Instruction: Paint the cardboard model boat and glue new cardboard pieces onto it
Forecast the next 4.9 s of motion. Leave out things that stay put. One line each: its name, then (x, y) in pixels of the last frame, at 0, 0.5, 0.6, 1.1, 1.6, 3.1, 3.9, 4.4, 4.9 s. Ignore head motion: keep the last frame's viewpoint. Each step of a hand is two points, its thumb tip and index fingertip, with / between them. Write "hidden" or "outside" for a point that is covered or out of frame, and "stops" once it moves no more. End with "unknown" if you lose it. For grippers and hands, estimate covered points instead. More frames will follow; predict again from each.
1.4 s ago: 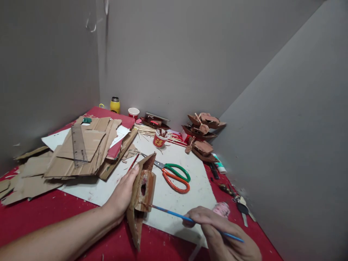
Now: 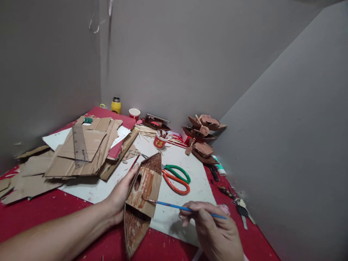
blue paintbrush: (184, 208) (181, 212) (180, 212) (176, 214) (181, 212) (185, 226) (197, 206) (196, 216) (193, 217)
right hand: (198, 211)/(191, 207) (196, 215)/(190, 211) (195, 215)/(188, 211) (191, 217)/(184, 213) (196, 217)/(190, 211) (206, 234)/(198, 226) (211, 215)/(206, 208) (214, 222)/(207, 215) (211, 221)/(203, 215)

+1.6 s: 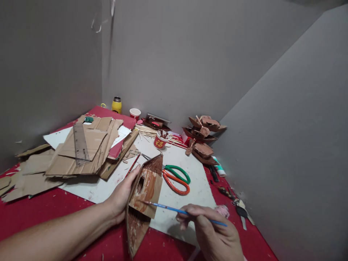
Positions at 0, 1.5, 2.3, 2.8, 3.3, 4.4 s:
blue paintbrush: (182, 212) (185, 225) (198, 206) (197, 215) (193, 216) (184, 219)
right hand: (197, 216)/(190, 211) (207, 234)/(199, 226) (212, 214)/(206, 207) (214, 221)/(207, 215) (212, 220)/(203, 215) (201, 226)/(194, 219)

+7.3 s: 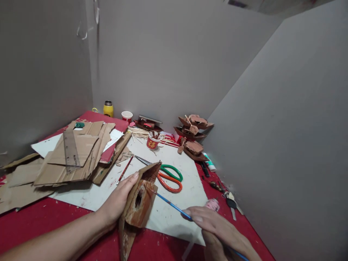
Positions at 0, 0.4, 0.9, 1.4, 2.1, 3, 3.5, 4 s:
blue paintbrush: (192, 220) (193, 208) (186, 221) (189, 200) (184, 220) (182, 218) (189, 203) (188, 201)
left hand: (138, 173)/(145, 172) (138, 171)/(151, 181) (138, 172)/(149, 180) (139, 172)/(151, 183) (136, 171)/(147, 180) (136, 170)/(149, 179) (138, 171)/(148, 184) (139, 172)/(150, 181)
right hand: (200, 227)/(194, 222) (207, 216)/(199, 209) (205, 229)/(196, 222) (203, 205)/(197, 201) (202, 221)/(193, 215) (201, 227)/(191, 220) (203, 210)/(195, 205) (202, 209)/(195, 203)

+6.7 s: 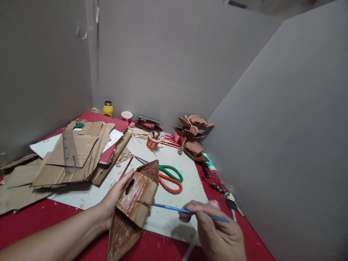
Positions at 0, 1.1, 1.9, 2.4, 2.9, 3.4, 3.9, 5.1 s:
brown cardboard model boat: (134, 205) (136, 205) (135, 206) (143, 231) (163, 187) (163, 187) (154, 179) (136, 174)
blue paintbrush: (182, 211) (180, 209) (204, 187) (183, 196) (195, 171) (193, 174) (192, 168) (170, 132)
left hand: (135, 172)/(148, 183) (137, 172)/(149, 182) (137, 172)/(153, 194) unknown
right hand: (195, 214)/(187, 211) (193, 215)/(187, 209) (209, 193)/(204, 183) outside/(170, 183) (188, 212)/(192, 173) (186, 209)/(192, 169) (192, 196)/(191, 165) (164, 132)/(163, 130)

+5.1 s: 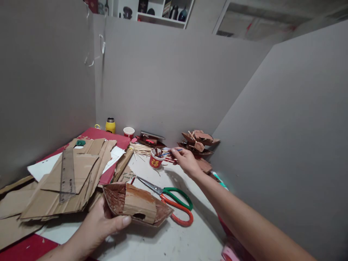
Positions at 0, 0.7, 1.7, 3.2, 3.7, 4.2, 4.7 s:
brown cardboard model boat: (138, 204) (138, 205) (145, 221) (148, 228) (147, 226) stops
blue paintbrush: (175, 150) (182, 153) (176, 203) (170, 207) (174, 211) (186, 221) (186, 214)
left hand: (131, 214)/(130, 185) (132, 214)/(128, 182) (134, 240)/(134, 195) (133, 244)/(137, 200) (134, 239)/(138, 199) (134, 235)/(134, 192) (134, 242)/(137, 199)
right hand: (168, 150)/(167, 148) (185, 148)/(183, 150) (187, 186)/(183, 194) (183, 188)/(178, 197) (188, 202)/(180, 206) (200, 221)/(189, 217) (200, 217)/(190, 213)

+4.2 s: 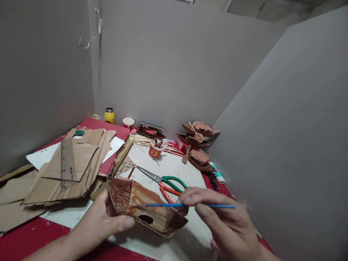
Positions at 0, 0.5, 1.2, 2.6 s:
blue paintbrush: (185, 205) (185, 199) (187, 218) (189, 206)
left hand: (134, 218)/(134, 180) (135, 224)/(137, 186) (130, 218)/(120, 170) (125, 204)/(125, 172)
right hand: (198, 205)/(188, 202) (199, 202)/(189, 198) (206, 222)/(194, 216) (207, 207)/(195, 204)

